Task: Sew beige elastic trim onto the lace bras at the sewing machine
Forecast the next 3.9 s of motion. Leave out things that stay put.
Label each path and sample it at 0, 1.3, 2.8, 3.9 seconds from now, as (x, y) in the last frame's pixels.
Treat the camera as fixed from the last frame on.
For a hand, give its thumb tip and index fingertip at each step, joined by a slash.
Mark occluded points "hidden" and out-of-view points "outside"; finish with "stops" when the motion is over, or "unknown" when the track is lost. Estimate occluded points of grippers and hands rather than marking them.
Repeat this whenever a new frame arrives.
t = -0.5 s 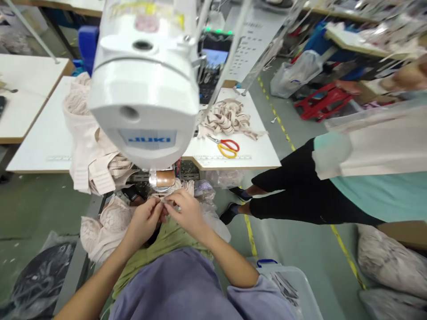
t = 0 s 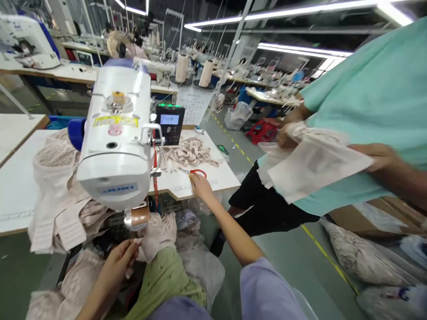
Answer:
red and yellow handled scissors: (194, 173) (152, 265) (147, 268) (183, 190)
beige lace bra: (155, 238) (143, 246) (135, 245) (147, 245)
left hand: (142, 240)/(138, 253) (135, 249)/(136, 261) (127, 249)/(126, 264) (134, 253)/(136, 260)
right hand: (193, 184)/(188, 178) (163, 271)/(159, 254) (157, 271)/(154, 258) (155, 245)/(150, 245)

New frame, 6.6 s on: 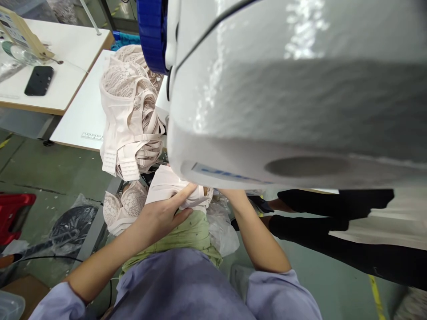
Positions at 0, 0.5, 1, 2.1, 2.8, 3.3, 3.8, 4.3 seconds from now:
beige lace bra: (180, 189) (178, 190) (182, 191) (196, 216) (215, 237) (200, 226) (200, 224) (218, 239)
left hand: (189, 210)/(191, 190) (185, 211)/(189, 185) (191, 210)/(195, 186) (210, 249)/(208, 218) (202, 248)/(229, 231) (186, 237)/(181, 242) (189, 240)/(190, 233) (171, 204)/(173, 194)

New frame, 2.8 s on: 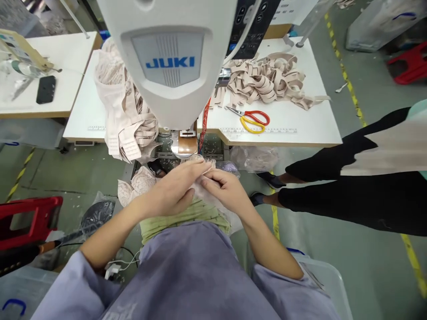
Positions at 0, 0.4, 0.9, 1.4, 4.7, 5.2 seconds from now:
beige lace bra: (202, 178) (193, 178) (192, 175) (215, 193) (207, 165) (207, 165)
left hand: (192, 188)/(211, 167) (184, 191)/(181, 198) (186, 192)/(186, 185) (173, 178)/(174, 169) unknown
right hand: (202, 179)/(201, 185) (200, 189)/(199, 193) (197, 187)/(196, 188) (275, 191)/(262, 187) outside (224, 31)/outside

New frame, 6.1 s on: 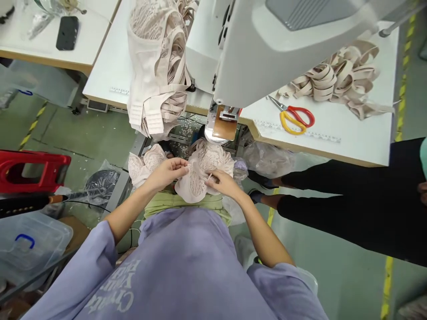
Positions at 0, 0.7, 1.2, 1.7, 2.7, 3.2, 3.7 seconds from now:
beige lace bra: (200, 174) (205, 183) (212, 189) (216, 147) (210, 144) (218, 153) (224, 170)
left hand: (191, 170)/(190, 169) (185, 166)/(181, 170) (223, 184)/(211, 192) (210, 118)/(202, 125) (203, 109)/(198, 113) (201, 111)/(199, 116) (253, 221)/(276, 198)
right hand: (205, 183)/(206, 176) (228, 191)/(225, 195) (221, 191)/(215, 172) (232, 126)/(233, 137) (234, 145)/(212, 139) (237, 170)/(229, 171) (238, 203)/(237, 210)

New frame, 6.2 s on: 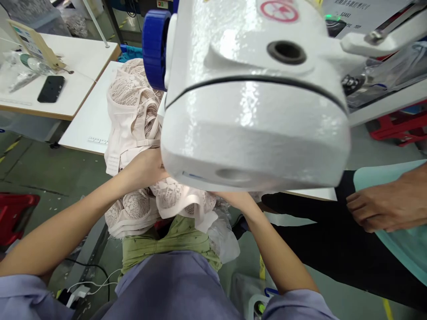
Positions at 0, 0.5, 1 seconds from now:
beige lace bra: (185, 199) (192, 200) (203, 202)
right hand: (203, 186)/(202, 175) (214, 198)/(209, 193) (243, 206)/(240, 196)

